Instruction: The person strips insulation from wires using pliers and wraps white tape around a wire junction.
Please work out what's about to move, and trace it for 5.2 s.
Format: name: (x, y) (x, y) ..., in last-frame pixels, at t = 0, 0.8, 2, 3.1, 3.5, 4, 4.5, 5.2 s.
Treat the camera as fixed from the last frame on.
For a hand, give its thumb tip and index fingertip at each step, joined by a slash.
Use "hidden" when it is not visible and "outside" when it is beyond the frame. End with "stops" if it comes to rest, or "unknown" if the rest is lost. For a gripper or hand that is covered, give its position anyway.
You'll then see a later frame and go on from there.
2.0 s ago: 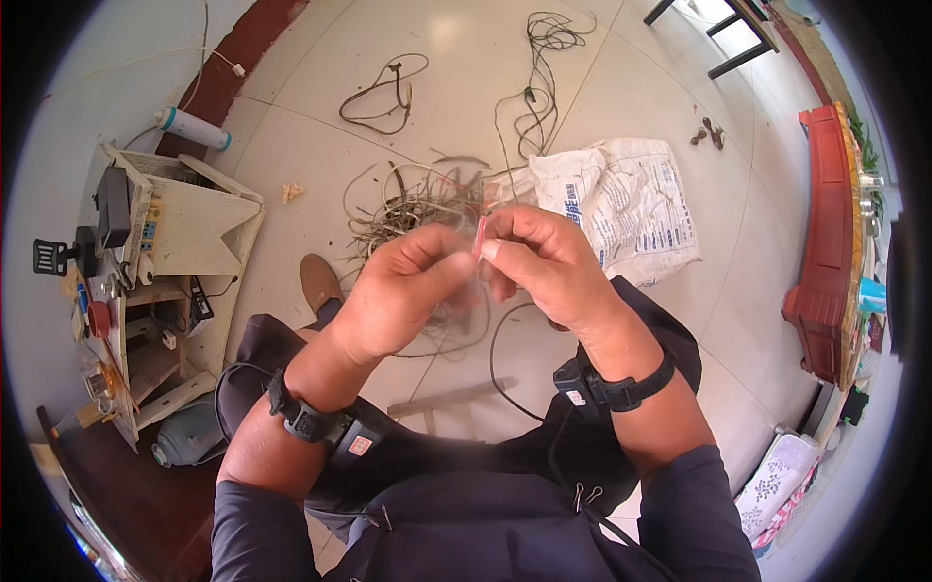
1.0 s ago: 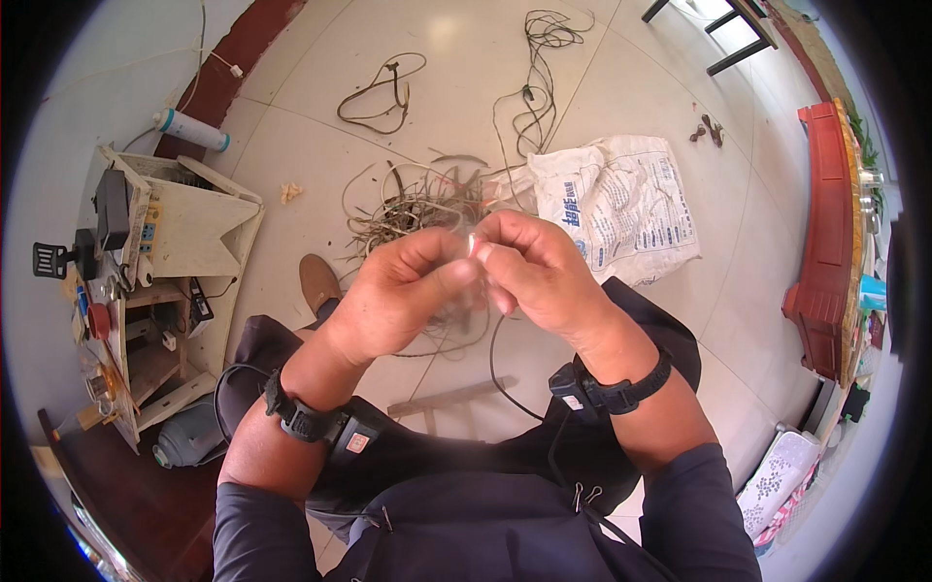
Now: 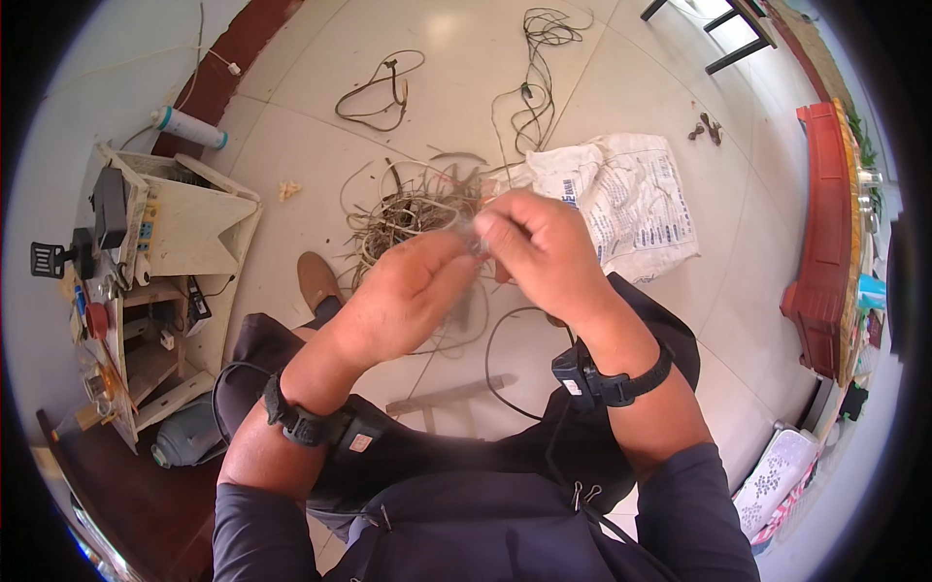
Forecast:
short red wire: (476, 244) (462, 272) (406, 238) (413, 256) (419, 251) (421, 233) (460, 220) (453, 247)
left hand: (466, 258)/(463, 270) (446, 289)/(435, 322) (444, 246)/(460, 229) (426, 251)/(429, 240) (434, 247)/(444, 235) (445, 263)/(452, 271) (380, 220)/(385, 252) (454, 265)/(456, 236)
right hand: (481, 229)/(488, 231) (525, 171)/(513, 160) (464, 249)/(461, 262) (458, 255)/(465, 265) (462, 247)/(466, 262) (468, 252)/(476, 265) (493, 240)/(486, 251) (474, 257)/(458, 254)

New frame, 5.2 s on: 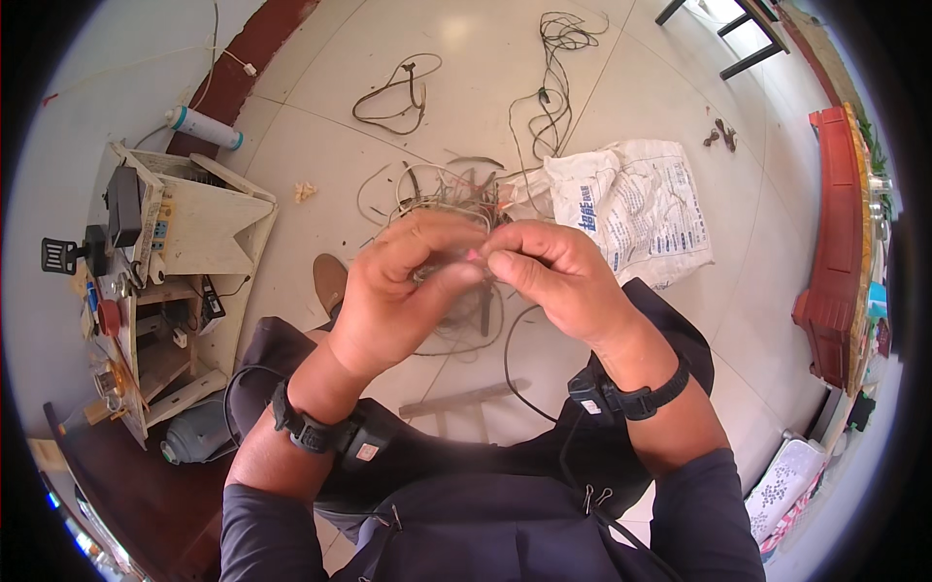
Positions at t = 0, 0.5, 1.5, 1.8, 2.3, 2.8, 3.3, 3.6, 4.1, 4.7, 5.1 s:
short red wire: (475, 255) hidden hidden hidden (455, 229) (475, 208) (461, 203) (448, 201) (452, 203) (458, 201) (454, 212)
left hand: (475, 272)/(479, 244) (463, 251)/(473, 249) (454, 205)/(476, 211) (449, 203)/(469, 210) (305, 123)/(334, 140) (454, 230)/(463, 224) (456, 226)/(476, 213) (440, 209)/(454, 194) (454, 222)/(456, 198) (460, 228)/(448, 193) (457, 232)/(440, 194)
right hand: (496, 265)/(479, 261) (485, 267)/(481, 266) (480, 234)/(480, 236) (474, 233)/(473, 233) (468, 261)/(471, 262) (494, 238)/(487, 238) (486, 241)/(478, 240) (489, 245)/(474, 241) (486, 247)/(478, 239) (483, 239)/(488, 238) (485, 244)/(487, 241)

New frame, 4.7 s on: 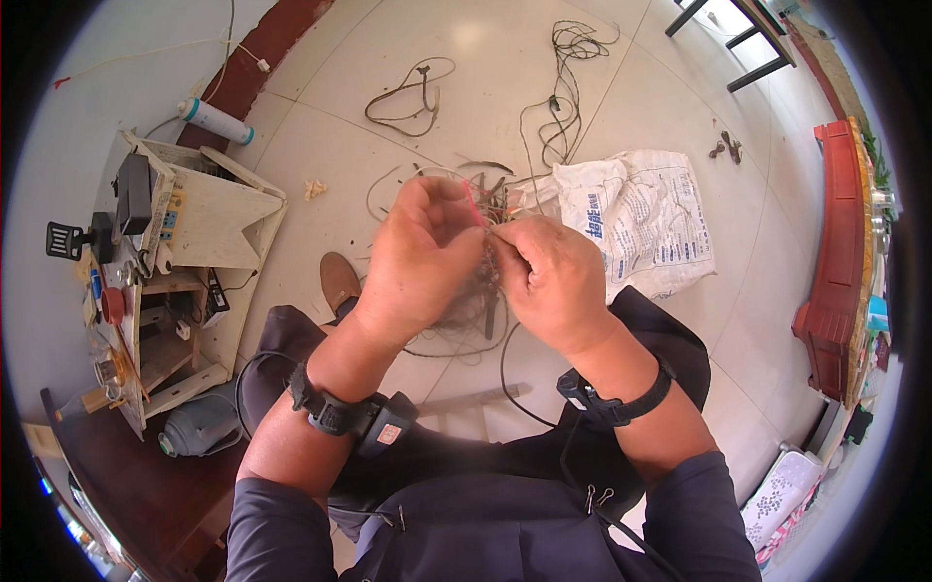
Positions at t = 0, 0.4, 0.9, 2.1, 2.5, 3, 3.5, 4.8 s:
short red wire: (473, 204) (469, 214) hidden (495, 239) (494, 239) (493, 241) (485, 244) (466, 238)
left hand: (475, 230)/(463, 196) (471, 234)/(455, 196) (455, 229)/(453, 193) (472, 251)/(470, 238) (474, 252)/(476, 250) (475, 249)/(480, 256) (468, 234)/(471, 241) (487, 249)/(492, 244)
right hand: (497, 242)/(502, 240) (498, 247)/(500, 243) (497, 249)/(511, 257) (519, 245)/(512, 241) (520, 241)/(512, 240) (517, 250)/(511, 236) (503, 257)/(503, 253) (505, 245)/(506, 248)

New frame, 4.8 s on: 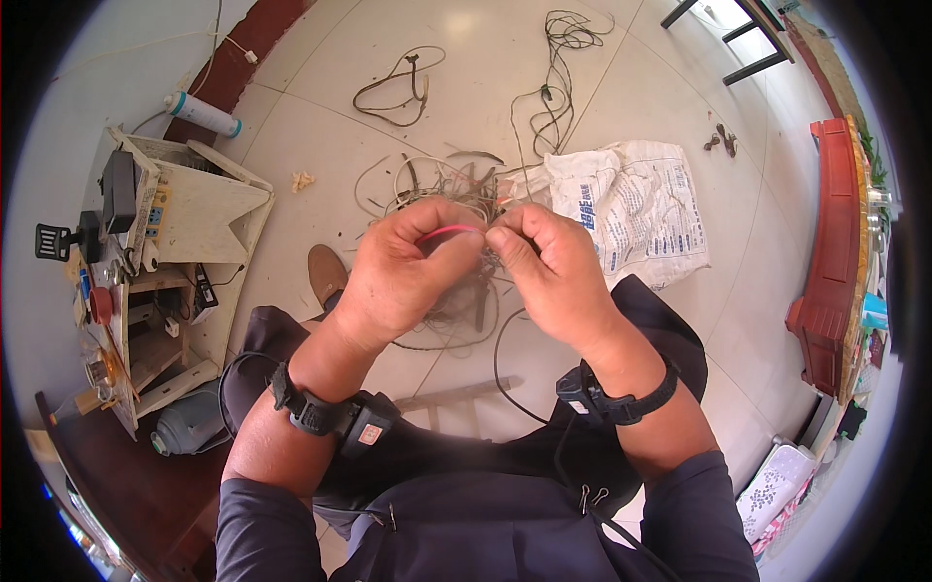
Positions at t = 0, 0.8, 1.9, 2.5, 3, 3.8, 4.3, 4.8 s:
short red wire: (453, 230) hidden (480, 239) (481, 237) (486, 234) (461, 204) (482, 213) (468, 209)
left hand: (474, 242)/(480, 235) (462, 241)/(459, 235) (462, 249)/(467, 239) (458, 245)/(464, 228) (459, 236)/(463, 225) (464, 245)/(469, 247) (447, 230)/(449, 224) (468, 252)/(472, 255)
right hand: (493, 237)/(495, 240) (489, 236)/(486, 256) (500, 248)/(500, 243) (505, 247)/(497, 243) (503, 246)/(507, 235) (487, 252)/(503, 253) (486, 267)/(496, 261) (497, 260)/(511, 265)

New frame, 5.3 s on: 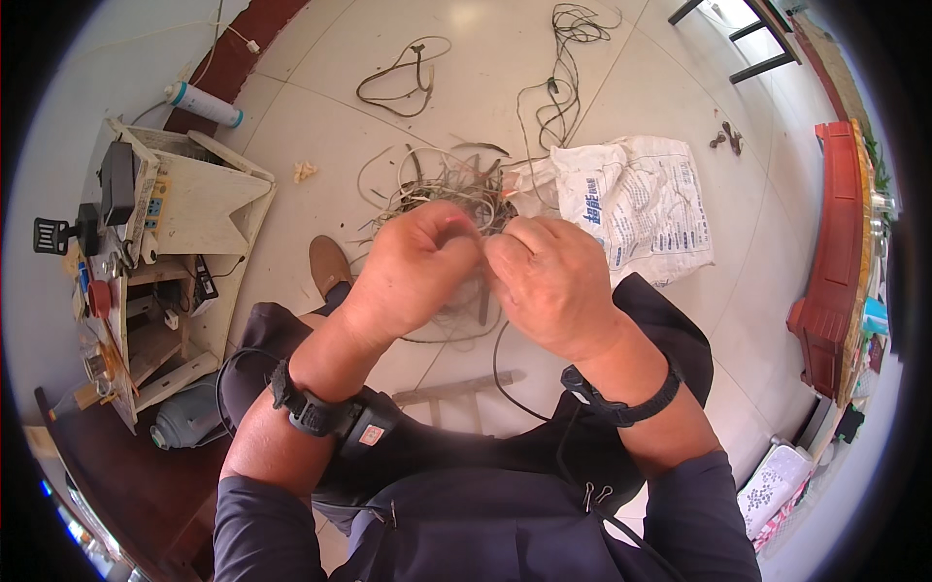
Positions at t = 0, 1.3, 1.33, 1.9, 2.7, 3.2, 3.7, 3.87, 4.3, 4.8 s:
short red wire: (469, 221) (488, 215) (485, 211) (458, 192) (540, 182) (611, 214) (587, 168) (588, 153) (581, 126) (501, 129)
green-handled pliers: (482, 303) (482, 303) (482, 303) (482, 303) (482, 303) (482, 303) (479, 299) (490, 296) (331, 205) (434, 179)
left hand: (468, 247)/(470, 249) (483, 228)/(491, 235) (481, 225)/(490, 232) (453, 191)/(461, 176) (442, 315)/(444, 309) (465, 299)/(457, 289) (452, 305)/(460, 291) (455, 304)/(469, 283) (365, 242)/(376, 224) (424, 255)/(440, 243)
right hand: (492, 256)/(510, 265) (509, 256)/(514, 250) (508, 254)/(512, 249) (507, 241)/(506, 242) (563, 227)/(553, 241) (611, 254)/(605, 260) (601, 206)/(585, 220) (597, 189)/(584, 203) (590, 154)/(573, 168) (513, 160)/(497, 167)

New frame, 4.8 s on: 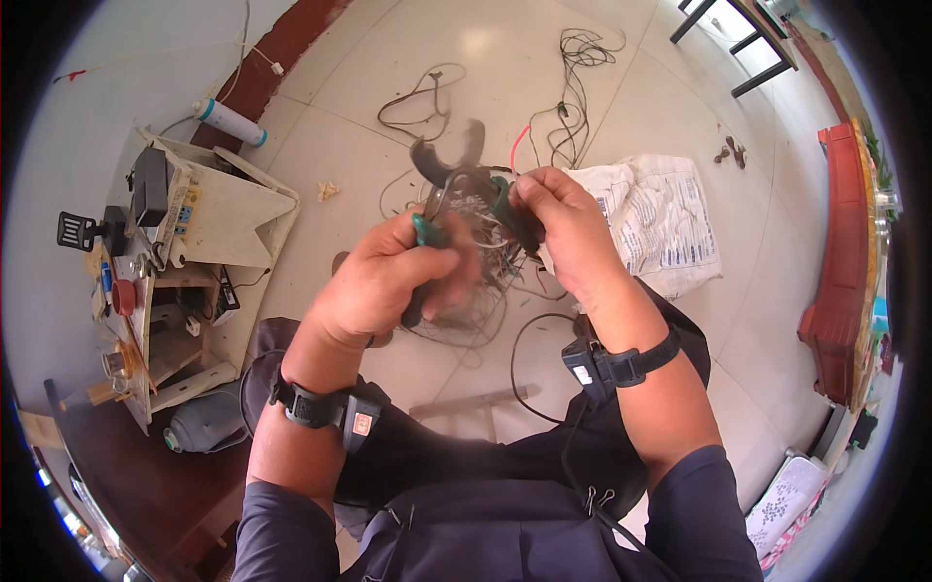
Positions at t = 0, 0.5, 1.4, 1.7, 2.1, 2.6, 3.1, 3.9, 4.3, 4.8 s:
short red wire: (515, 150) (513, 157) (482, 253) (484, 254) (483, 238) (467, 226) (468, 226) (469, 227) (471, 223) (495, 237)
green-handled pliers: (459, 194) (470, 221) (449, 214) (458, 215) (474, 224) (474, 225) (476, 225) (475, 224) (481, 224) (506, 245)
left hand: (449, 259)/(464, 249) (512, 287)/(521, 230) (471, 262)/(492, 236) (475, 275)/(496, 251) (491, 277)/(506, 263) (499, 277)/(503, 278) (503, 274)/(505, 279) (503, 273)/(502, 282) (490, 260)/(482, 254) (497, 271)/(494, 246)
right hand: (527, 177)/(513, 185) (515, 180)/(508, 193) (521, 262)/(523, 274) (519, 257)/(524, 276) (501, 241)/(505, 258) (497, 245)/(504, 257) (499, 244)/(503, 258) (502, 243)/(507, 259) (493, 243)/(503, 264) (505, 266)/(515, 292)

